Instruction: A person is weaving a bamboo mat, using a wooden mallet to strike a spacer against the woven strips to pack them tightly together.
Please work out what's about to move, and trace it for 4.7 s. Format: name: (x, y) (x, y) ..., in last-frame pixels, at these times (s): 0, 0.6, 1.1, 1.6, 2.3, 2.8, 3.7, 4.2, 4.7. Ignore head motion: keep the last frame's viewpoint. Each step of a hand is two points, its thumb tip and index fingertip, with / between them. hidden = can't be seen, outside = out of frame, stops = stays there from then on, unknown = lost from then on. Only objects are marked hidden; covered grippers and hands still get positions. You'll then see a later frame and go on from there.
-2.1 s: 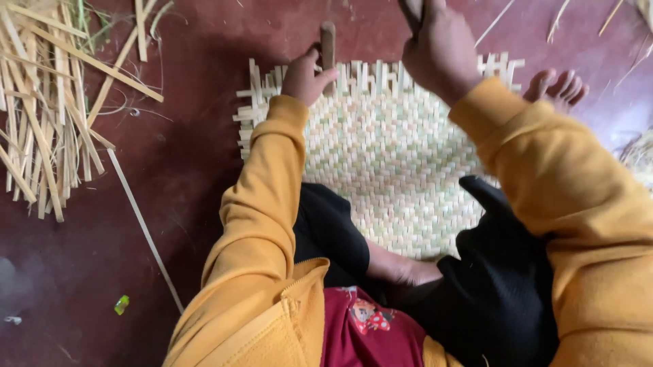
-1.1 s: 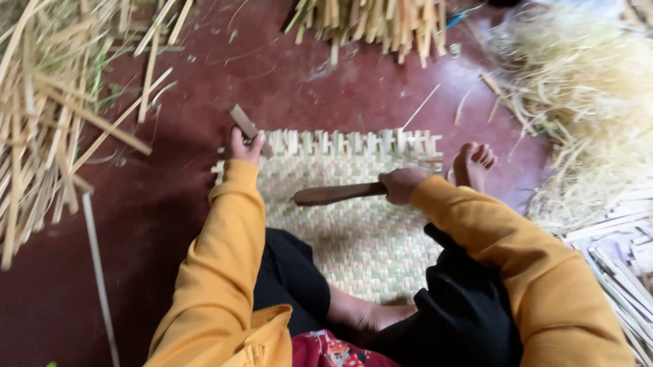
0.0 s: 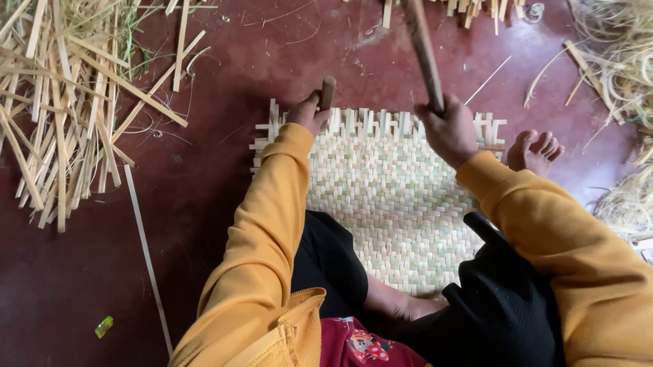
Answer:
long wooden mallet: (423, 49) (409, 35) (411, 34) (375, 57) (336, 82) (406, 22) (362, 47) (374, 122) (411, 117)
short wooden spacer stick: (326, 99) (326, 101) (311, 99) (301, 103) (300, 95) (308, 91) (311, 95) (303, 89) (325, 91)
left hand: (333, 112)/(325, 99) (328, 113)/(324, 98) (320, 112)/(315, 101) (304, 118)/(299, 104) (312, 112)/(301, 103) (312, 105)/(306, 101) (318, 110)/(310, 100) (318, 106)/(302, 98) (335, 99)/(322, 88)
right hand: (411, 108)/(422, 111) (427, 56)/(427, 64) (432, 76)/(432, 70) (411, 7)/(407, 22) (388, 120)/(391, 111) (406, 50)/(406, 41) (394, 107)/(397, 97) (413, 154)/(411, 148) (444, 154)/(444, 148)

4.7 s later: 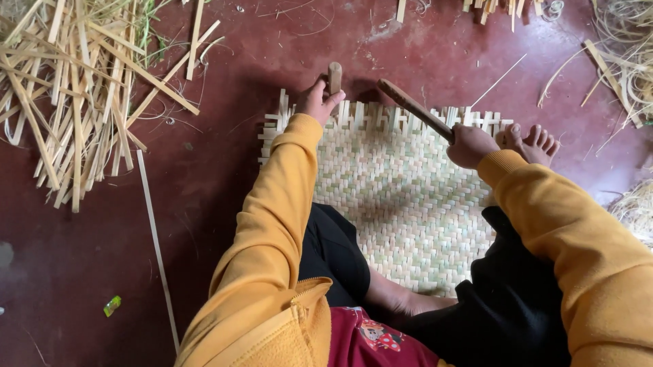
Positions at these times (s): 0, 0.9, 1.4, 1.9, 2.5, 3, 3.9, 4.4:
long wooden mallet: (420, 112) (413, 32) (428, 27) (411, 35) (393, 44) (401, 50) (433, 47) (454, 45)
short wooden spacer stick: (335, 86) (334, 86) (318, 68) (353, 76) (359, 76) (351, 78) (385, 77) (384, 74)
left hand: (344, 94)/(332, 82) (339, 98)/(334, 87) (331, 78)/(326, 66) (363, 87)/(359, 75) (368, 88)/(363, 79) (360, 91)/(353, 75) (395, 89)/(389, 74) (394, 89)/(390, 71)
right hand: (453, 150)/(453, 144) (420, 45)/(427, 43) (451, 63)/(444, 63) (487, 37)/(463, 27) (445, 74)/(449, 76) (456, 70)/(460, 70) (483, 42)/(477, 56) (469, 79)/(470, 80)

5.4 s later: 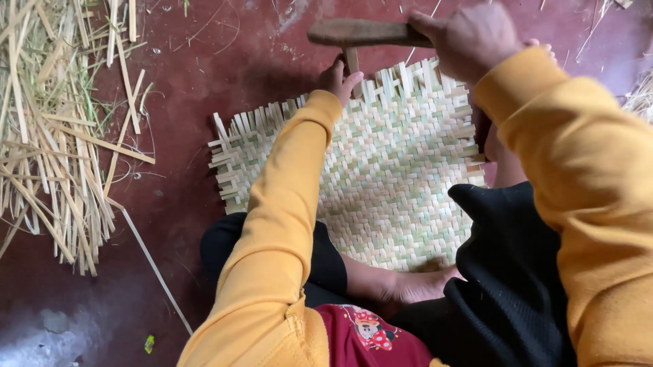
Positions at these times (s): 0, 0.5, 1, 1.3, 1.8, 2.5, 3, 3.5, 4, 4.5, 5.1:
long wooden mallet: (375, 34) (397, 67) (415, 95) (425, 110) (431, 165) stops
short wooden spacer stick: (353, 65) (360, 51) (394, 49) (375, 235) stops
left hand: (357, 74)/(349, 60) (372, 62)/(362, 54) (396, 68)/(392, 57) (375, 103)/(386, 85) (414, 92)/(409, 66) (422, 78)/(404, 63) (408, 96)/(411, 72) (416, 104)/(420, 71) (371, 123)/(364, 86) (378, 122)/(368, 84) (341, 141)/(334, 106)

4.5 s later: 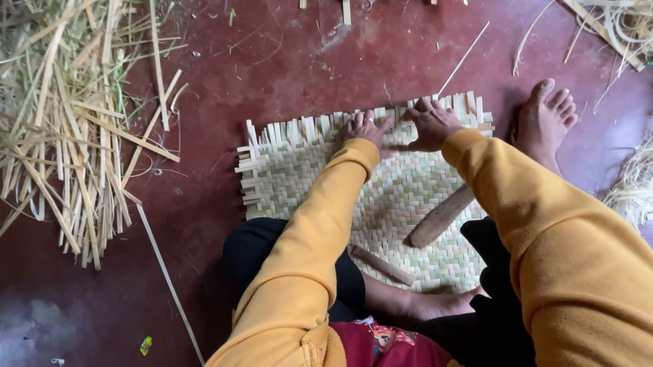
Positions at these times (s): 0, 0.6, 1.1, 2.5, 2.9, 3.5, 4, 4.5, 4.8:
long wooden mallet: (444, 214) (444, 214) (444, 214) (444, 214) (444, 214) (444, 214) (436, 208) (421, 188) (343, 149)
short wooden spacer stick: (382, 265) (382, 265) (382, 265) (382, 265) (382, 265) (382, 265) (382, 265) (380, 209) (248, 131)
left hand: (397, 157)/(392, 121) (361, 170)/(359, 137) (351, 157)/(347, 125) (296, 145)/(297, 134) (309, 161)/(311, 143) (312, 168)/(316, 141) (358, 195)/(356, 177) (387, 208)/(378, 199) (276, 134)/(271, 125)
right hand: (409, 148)/(405, 119) (421, 158)/(413, 127) (366, 152)/(357, 134) (345, 154)/(336, 138) (319, 153)/(314, 139) (327, 158)/(325, 137) (473, 171)/(455, 159) (486, 165)/(488, 158) (449, 128)/(436, 111)

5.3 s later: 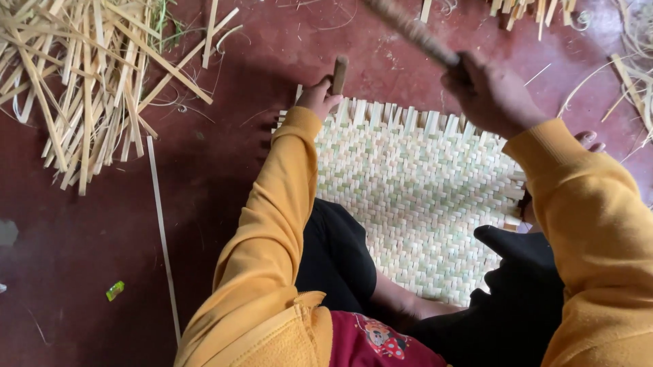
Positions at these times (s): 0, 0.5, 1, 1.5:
long wooden mallet: (418, 36) (414, 22) (414, 37) (475, 21)
short wooden spacer stick: (338, 81) (343, 81) (343, 79) (354, 86)
left hand: (339, 98)/(338, 83) (342, 102)/(341, 88) (344, 101)/(342, 88) (358, 103)/(353, 93)
right hand: (448, 78)/(457, 82) (436, 37)/(436, 42) (432, 56)/(431, 55) (454, 37)/(466, 29)

